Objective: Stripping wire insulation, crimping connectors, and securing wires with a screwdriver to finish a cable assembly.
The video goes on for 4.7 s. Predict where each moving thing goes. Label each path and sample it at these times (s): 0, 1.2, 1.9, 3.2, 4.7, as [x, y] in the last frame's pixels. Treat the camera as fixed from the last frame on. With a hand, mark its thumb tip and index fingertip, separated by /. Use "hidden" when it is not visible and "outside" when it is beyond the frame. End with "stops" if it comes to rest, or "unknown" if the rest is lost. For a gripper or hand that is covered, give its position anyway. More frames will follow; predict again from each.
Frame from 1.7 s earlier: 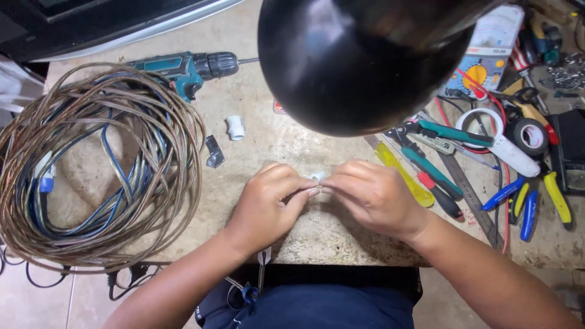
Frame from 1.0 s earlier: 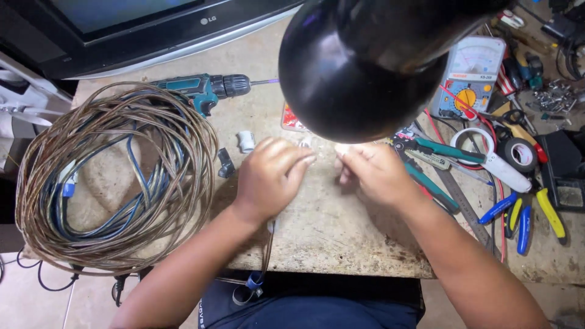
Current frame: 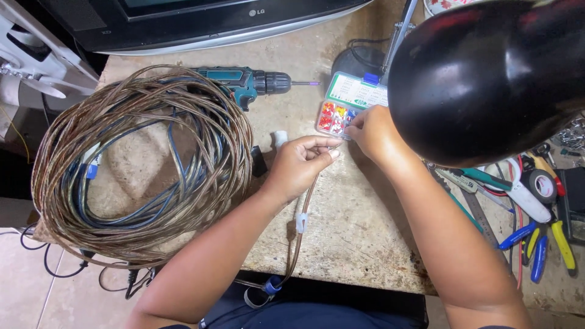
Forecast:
brown speaker cable end with connector parts threaded on: [303, 212] [300, 213] [301, 213] [307, 225] [301, 224]
left hand: [335, 157]/[336, 140] [329, 148]/[331, 136] [329, 148]/[331, 136] [342, 181]/[348, 172] [333, 179]/[337, 166]
right hand: [348, 130]/[348, 129] [350, 133]/[348, 135] [350, 136]/[354, 138] [354, 170]/[355, 171] [354, 168]/[354, 165]

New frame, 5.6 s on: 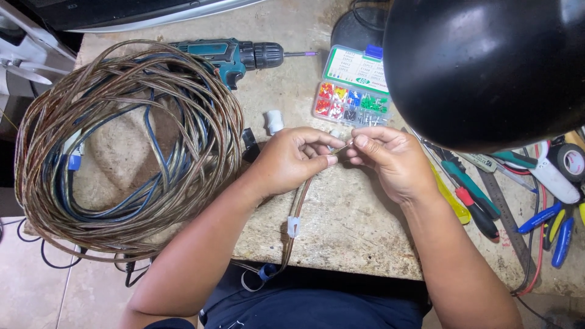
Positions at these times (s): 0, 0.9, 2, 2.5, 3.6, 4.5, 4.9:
small black wire ferrule: [348, 146] [345, 153] [350, 152] hidden hidden hidden [351, 166]
left hand: [334, 160]/[342, 144] [334, 164]/[341, 147] [334, 165]/[342, 150] [327, 164]/[332, 155] [330, 166]/[335, 161] [328, 163]/[335, 151] [330, 160]/[339, 147]
right hand: [356, 138]/[351, 132] [344, 141]/[348, 150] [365, 131]/[363, 129] [347, 165]/[353, 159] [340, 160]/[342, 159] [352, 169]/[362, 168] [358, 159]/[361, 158]

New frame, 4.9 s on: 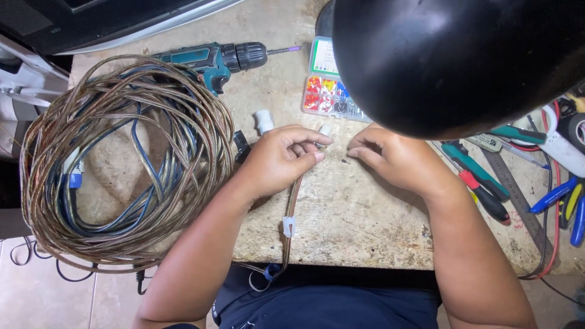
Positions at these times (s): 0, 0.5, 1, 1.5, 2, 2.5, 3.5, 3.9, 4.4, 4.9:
small black wire ferrule: [345, 161] [342, 156] [339, 151] [338, 156] [340, 157] [331, 160] [333, 153] [335, 152] [337, 144] hidden
left hand: [321, 157]/[329, 142] [321, 157]/[330, 145] [321, 163]/[329, 145] [321, 166]/[329, 146] [322, 167]/[330, 147] [324, 168]/[331, 146] [320, 158]/[326, 150] [325, 156]/[333, 149] [327, 148]/[330, 140] [337, 156]/[341, 146]
right hand: [351, 152]/[355, 151] [348, 153]/[348, 151] [346, 155]/[342, 133] [344, 157]/[340, 144] [346, 158]/[341, 145] [334, 160]/[333, 156] [335, 153]/[336, 151] [340, 150]/[338, 151] [344, 160]/[342, 138] [340, 149]/[335, 140]

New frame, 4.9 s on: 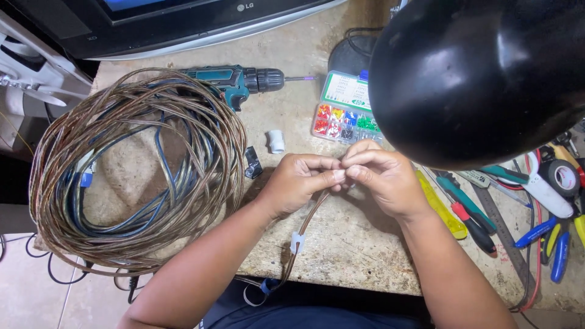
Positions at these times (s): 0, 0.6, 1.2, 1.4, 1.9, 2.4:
left hand: [344, 177]/[348, 167] [339, 171]/[341, 162] [345, 179]/[349, 173] [345, 180]/[348, 170] [336, 174]/[341, 165] [333, 171]/[337, 161]
right hand: [347, 171]/[343, 162] [340, 167]/[340, 164] [350, 168]/[345, 163] [348, 170]/[342, 169] [338, 169]/[340, 165] [339, 162]/[342, 160]

